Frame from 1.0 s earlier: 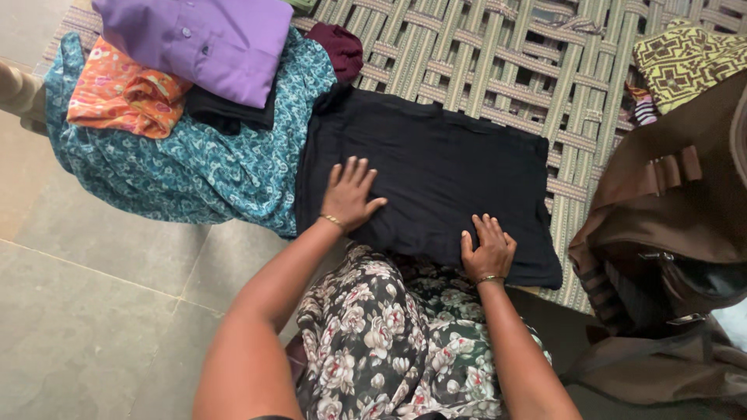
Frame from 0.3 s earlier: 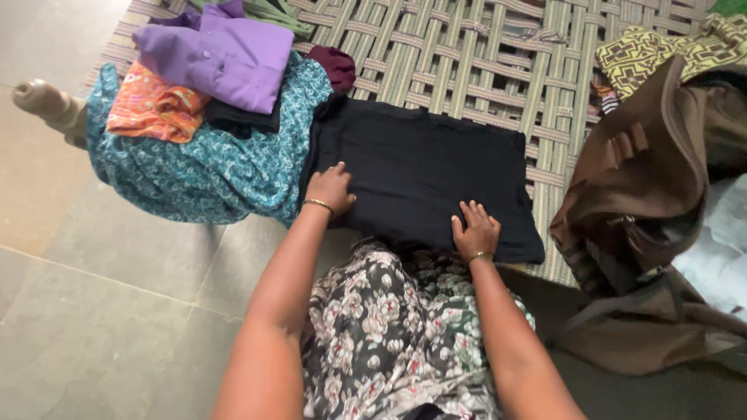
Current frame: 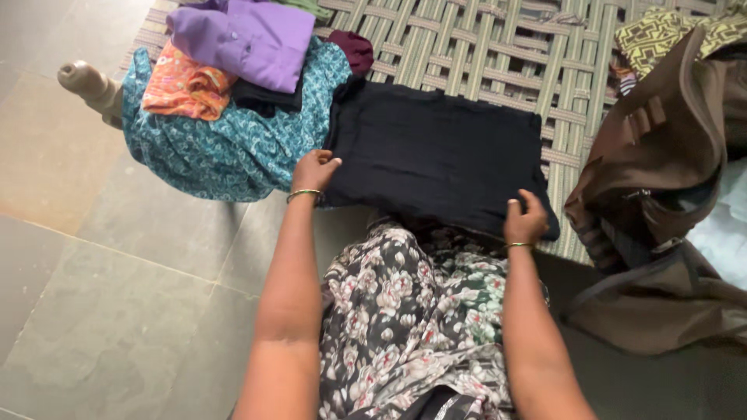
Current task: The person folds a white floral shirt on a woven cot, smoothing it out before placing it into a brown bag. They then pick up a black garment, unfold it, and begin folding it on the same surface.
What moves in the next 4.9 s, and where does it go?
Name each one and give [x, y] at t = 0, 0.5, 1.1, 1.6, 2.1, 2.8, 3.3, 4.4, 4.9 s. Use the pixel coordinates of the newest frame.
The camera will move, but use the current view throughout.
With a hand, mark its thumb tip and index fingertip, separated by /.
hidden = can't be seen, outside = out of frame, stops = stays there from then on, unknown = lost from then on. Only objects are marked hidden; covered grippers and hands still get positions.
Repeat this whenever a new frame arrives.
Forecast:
black garment: [435, 160] [434, 163] [429, 166] [434, 163] [440, 174] [442, 179] [437, 170] [431, 172] [431, 172]
left hand: [339, 161]/[326, 154] [329, 201]/[308, 200] [323, 201]/[315, 208] [320, 181]/[316, 165] [311, 176]/[321, 180] [308, 139]/[326, 127] [342, 154]/[335, 114] [353, 197]/[351, 163] [353, 200]/[353, 167]
right hand: [513, 202]/[523, 192] [546, 219]/[564, 229] [533, 227]/[552, 228] [548, 224]/[567, 222] [571, 239]/[586, 230] [577, 207]/[584, 199] [553, 185]/[569, 176] [410, 178]/[415, 156] [509, 197]/[528, 182]

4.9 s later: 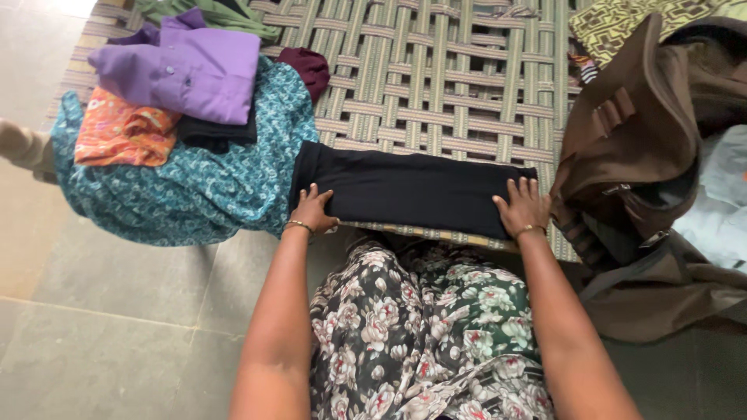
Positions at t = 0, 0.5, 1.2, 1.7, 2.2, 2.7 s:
left hand: [336, 225]/[330, 190] [355, 212]/[347, 185] [348, 173]/[328, 151] [407, 187]/[391, 162] [350, 184]/[332, 165] [354, 185]/[337, 165]
right hand: [495, 198]/[512, 180] [497, 206]/[511, 189] [495, 204]/[507, 187] [494, 205]/[507, 188] [496, 208]/[508, 191] [438, 185]/[443, 172]

